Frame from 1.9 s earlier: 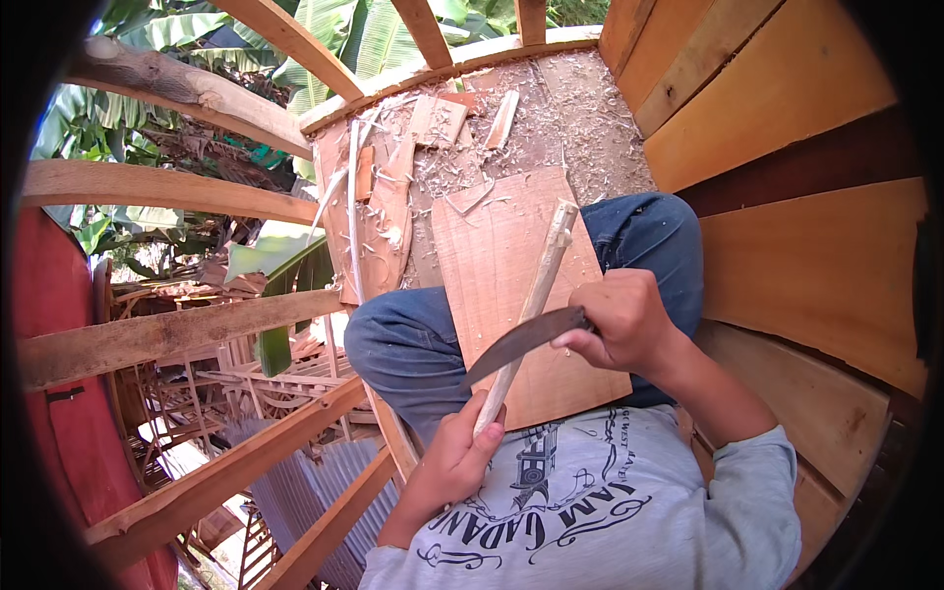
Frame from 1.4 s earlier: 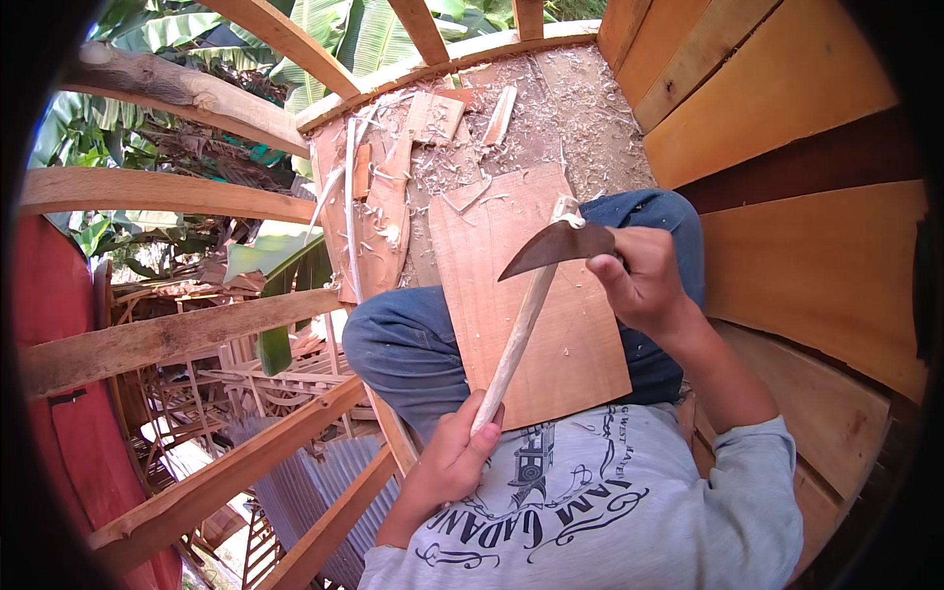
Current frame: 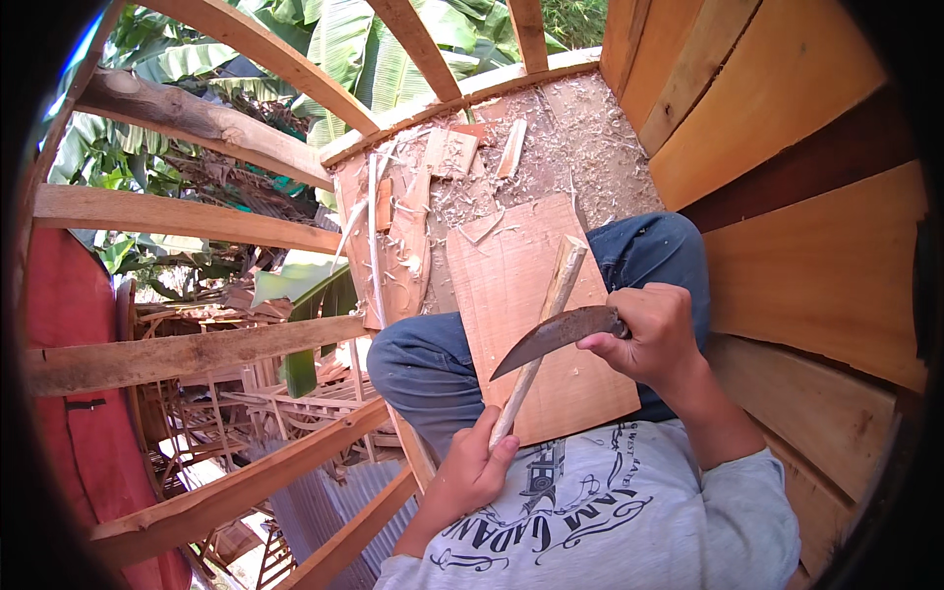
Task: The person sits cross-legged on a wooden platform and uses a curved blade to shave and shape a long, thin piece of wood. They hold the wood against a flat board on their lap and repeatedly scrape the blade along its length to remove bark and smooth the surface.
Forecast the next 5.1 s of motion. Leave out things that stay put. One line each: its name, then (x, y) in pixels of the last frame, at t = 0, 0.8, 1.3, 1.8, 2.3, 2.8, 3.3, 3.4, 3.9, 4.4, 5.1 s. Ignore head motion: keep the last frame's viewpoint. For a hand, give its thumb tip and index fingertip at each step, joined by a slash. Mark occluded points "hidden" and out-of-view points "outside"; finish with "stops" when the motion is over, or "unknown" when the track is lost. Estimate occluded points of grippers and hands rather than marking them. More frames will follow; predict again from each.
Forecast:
long thin wooden stick: (540, 348) (522, 346) (527, 334) (531, 327) (516, 342) (514, 350) (616, 406) (511, 356) (532, 340) (567, 365) (523, 348)
curved blade with wooden handle: (568, 327) (590, 214) (567, 276) (548, 324) (541, 323) (663, 147) (610, 142) (665, 136) (553, 299) (605, 139) (547, 277)
left hand: (514, 438)/(506, 436) (514, 437)/(512, 446) (520, 427)/(514, 428) (525, 428)/(523, 437) (500, 431)/(510, 449) (497, 442)/(511, 455) (564, 486)/(552, 484) (507, 448)/(507, 459) (526, 431)/(528, 434) (542, 445)/(541, 447) (520, 435)/(522, 439)
right hand: (566, 352)/(626, 334) (592, 231)/(639, 247) (565, 284)/(618, 279) (542, 338)/(601, 312) (540, 341)/(599, 321) (659, 167)/(672, 214) (616, 164)/(648, 217) (652, 155)/(671, 203) (547, 321)/(610, 287) (606, 160)/(644, 203) (536, 303)/(596, 260)

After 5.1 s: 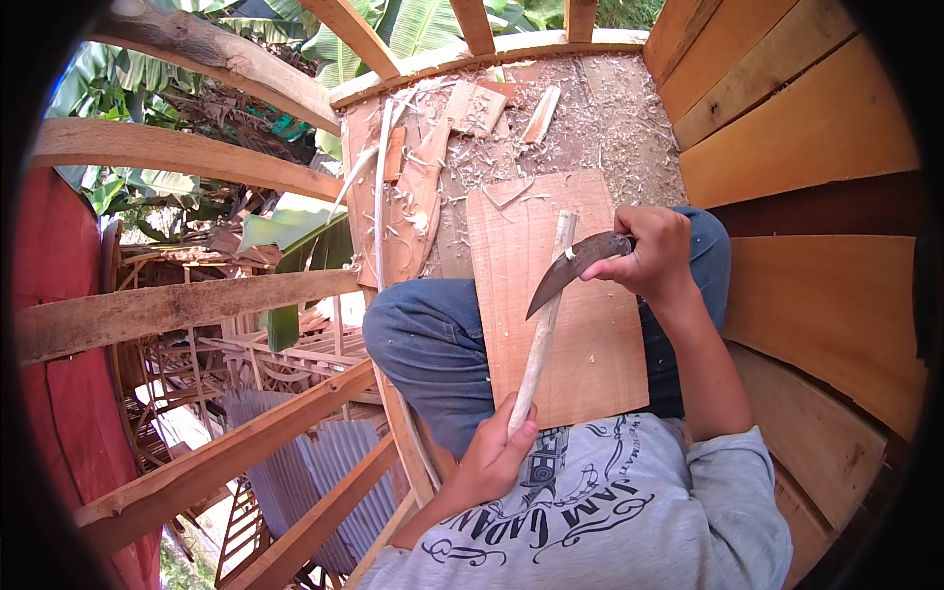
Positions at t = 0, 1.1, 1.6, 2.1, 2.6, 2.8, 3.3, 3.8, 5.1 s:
long thin wooden stick: (544, 327) (545, 324) (531, 317) (495, 306) (565, 336) (515, 281) (569, 291) (550, 303) (556, 306)
curved blade with wooden handle: (583, 255) (587, 244) (564, 229) (630, 168) (682, 101) (648, 143) (631, 134) (626, 126) (632, 131)
left hand: (533, 422)/(532, 426) (529, 418)/(529, 419) (521, 406)/(522, 414) (495, 392)/(499, 408) (530, 423)/(525, 422) (502, 371)/(498, 372) (574, 313)/(552, 293) unknown
right hand: (570, 282)/(635, 245) (572, 270)/(632, 238) (553, 250)/(615, 229) (625, 186)/(657, 219) (681, 116)/(691, 172) (650, 153)/(672, 197) (623, 170)/(611, 192) (616, 166)/(620, 183) (626, 158)/(623, 170)

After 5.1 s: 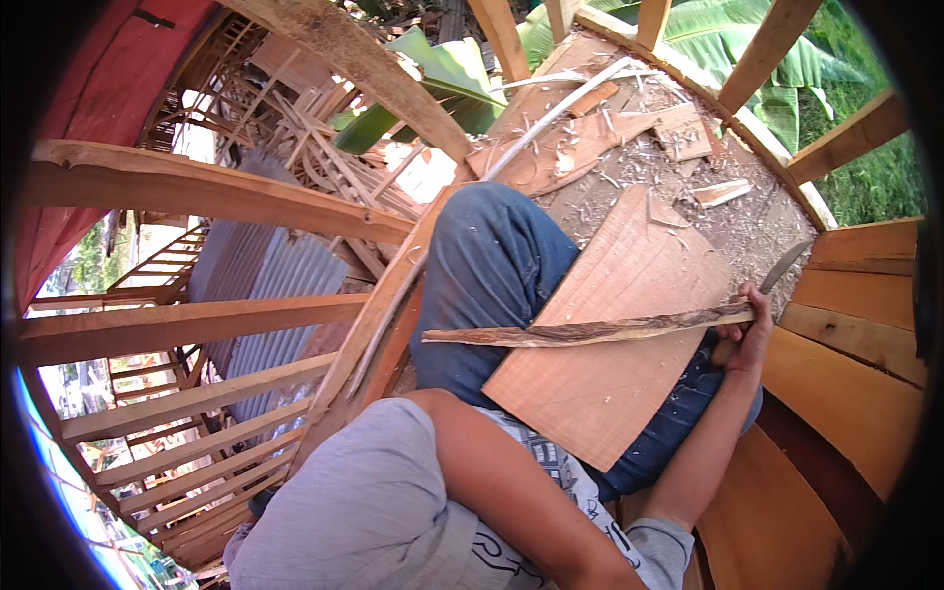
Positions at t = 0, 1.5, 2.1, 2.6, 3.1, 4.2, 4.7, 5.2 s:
long thin wooden stick: (602, 332) (640, 343) (630, 316) (661, 303) (663, 325) (650, 312) (663, 328) (680, 334)
curved blade with wooden handle: (776, 273) (791, 282) (794, 294) (711, 313) (704, 311) (630, 338) (692, 308) (775, 317)
right hand: (754, 285)/(744, 290) (771, 280)/(762, 292) (790, 298)/(758, 319) (696, 328)/(695, 329) (683, 320)/(698, 347) (651, 336)/(672, 346) (671, 343)/(672, 366) (718, 347)/(698, 368)

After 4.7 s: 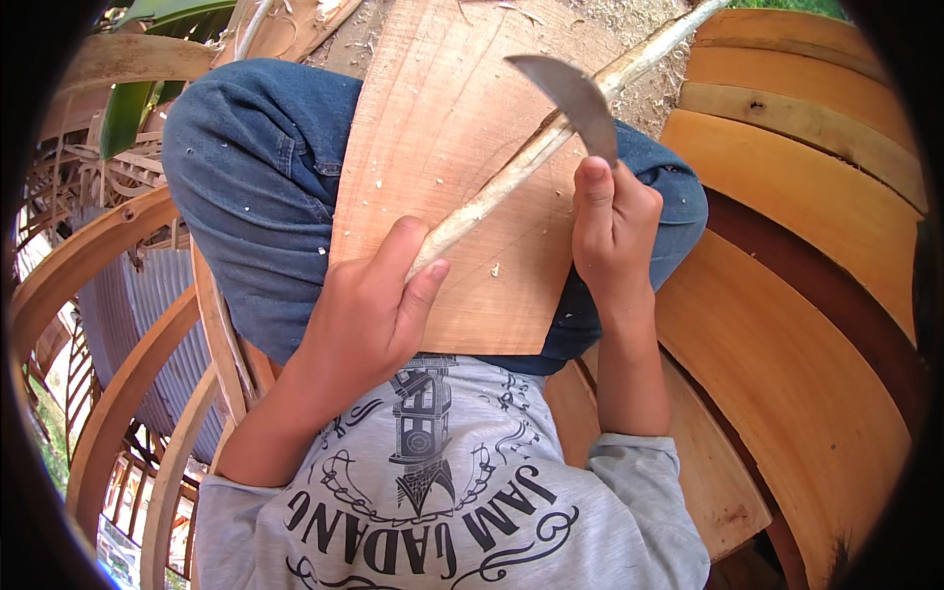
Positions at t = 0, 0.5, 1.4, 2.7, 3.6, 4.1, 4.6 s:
long thin wooden stick: (546, 142) (578, 143) (599, 172) (523, 170) (510, 128) (538, 112) (543, 113)
curved blade with wooden handle: (581, 103) (721, 99) (719, 138) (559, 162) (472, 146) (480, 172) (627, 107)
left hand: (436, 267)/(425, 240) (432, 278)/(424, 254) (440, 289)/(434, 264) (392, 279)/(385, 254) (334, 264)/(316, 270) (334, 259)/(318, 266) (342, 259)/(322, 264)
right hand: (567, 160)/(576, 193) (645, 151)/(617, 185) (676, 197)/(629, 239) (565, 223)/(553, 238) (475, 238)/(476, 285) (463, 251)/(471, 286) (546, 197)/(528, 268)

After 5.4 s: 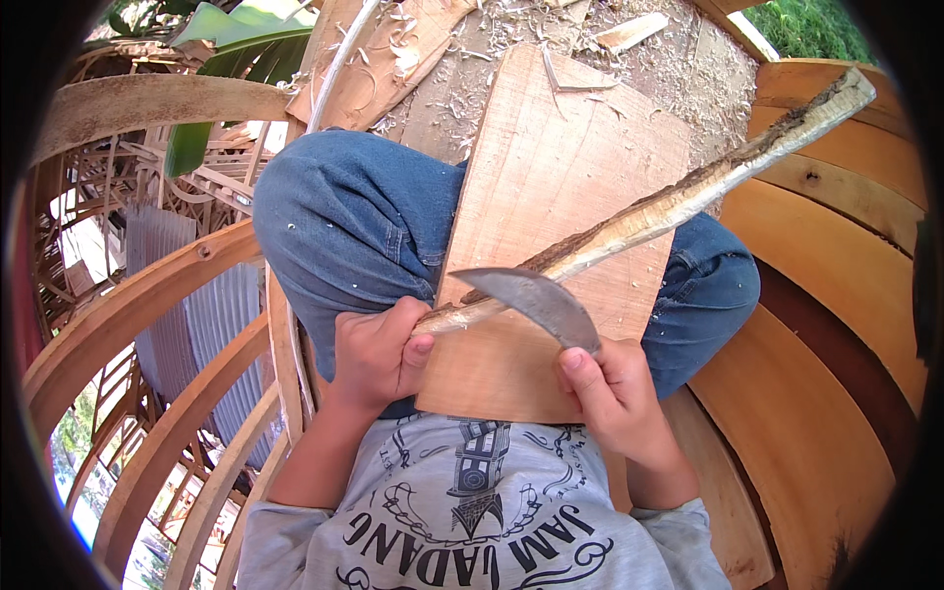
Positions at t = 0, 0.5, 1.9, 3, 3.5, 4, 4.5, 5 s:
long thin wooden stick: (637, 224) (638, 213) (628, 195) (623, 201) (613, 199) (594, 173) (588, 175) (567, 170)
curved blade with wooden handle: (546, 302) (586, 280) (587, 273) (519, 291) (516, 294) (575, 227) (559, 236) (538, 245)
left hand: (441, 332)/(422, 322) (440, 326)/(425, 318) (432, 324)/(422, 319) (438, 323)/(425, 318) (434, 320)/(425, 316) (420, 319)/(411, 326) (418, 319)/(417, 321) (417, 312)/(409, 329)
right hand: (564, 355)/(557, 372) (584, 341)/(588, 368) (594, 329)/(592, 363) (547, 339)/(545, 354) (570, 324)/(568, 362) (576, 356)/(570, 302) (546, 334)/(574, 300) (536, 321)/(564, 296)

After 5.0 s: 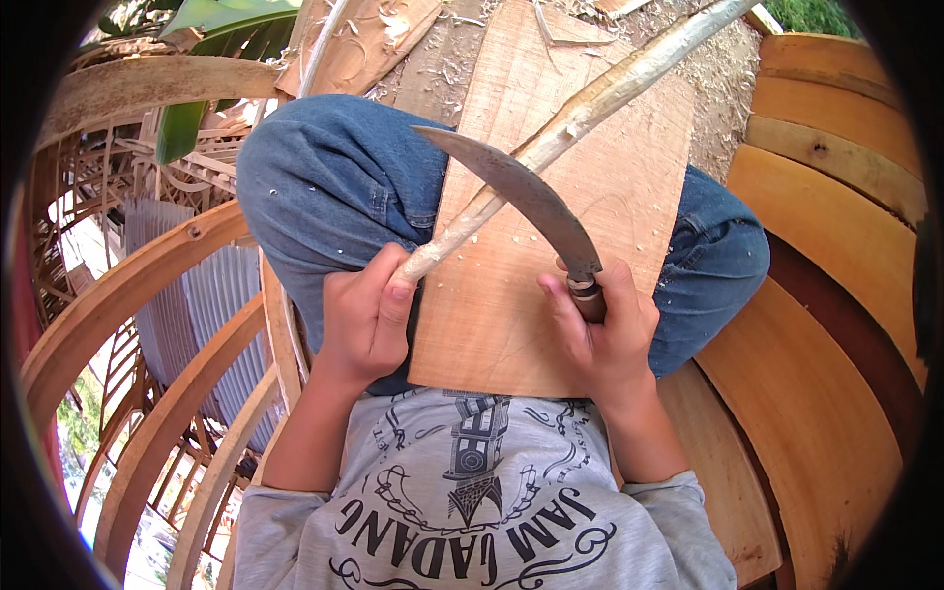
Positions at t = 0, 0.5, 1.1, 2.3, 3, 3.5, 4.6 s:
long thin wooden stick: (568, 125) (603, 142) (595, 123) (595, 128) (589, 124) (602, 133) (560, 135)
curved blade with wooden handle: (538, 204) (564, 210) (596, 183) (587, 183) (589, 183) (594, 190) (534, 201)
left hand: (407, 275)/(402, 296) (418, 275)/(417, 283) (412, 278)/(404, 293) stops
right hand: (537, 286)/(567, 258) (549, 327)/(555, 311) (574, 295)/(593, 285) (560, 317)/(575, 305) (580, 293)/(602, 278) (569, 282)/(599, 277) (548, 280)/(577, 271)

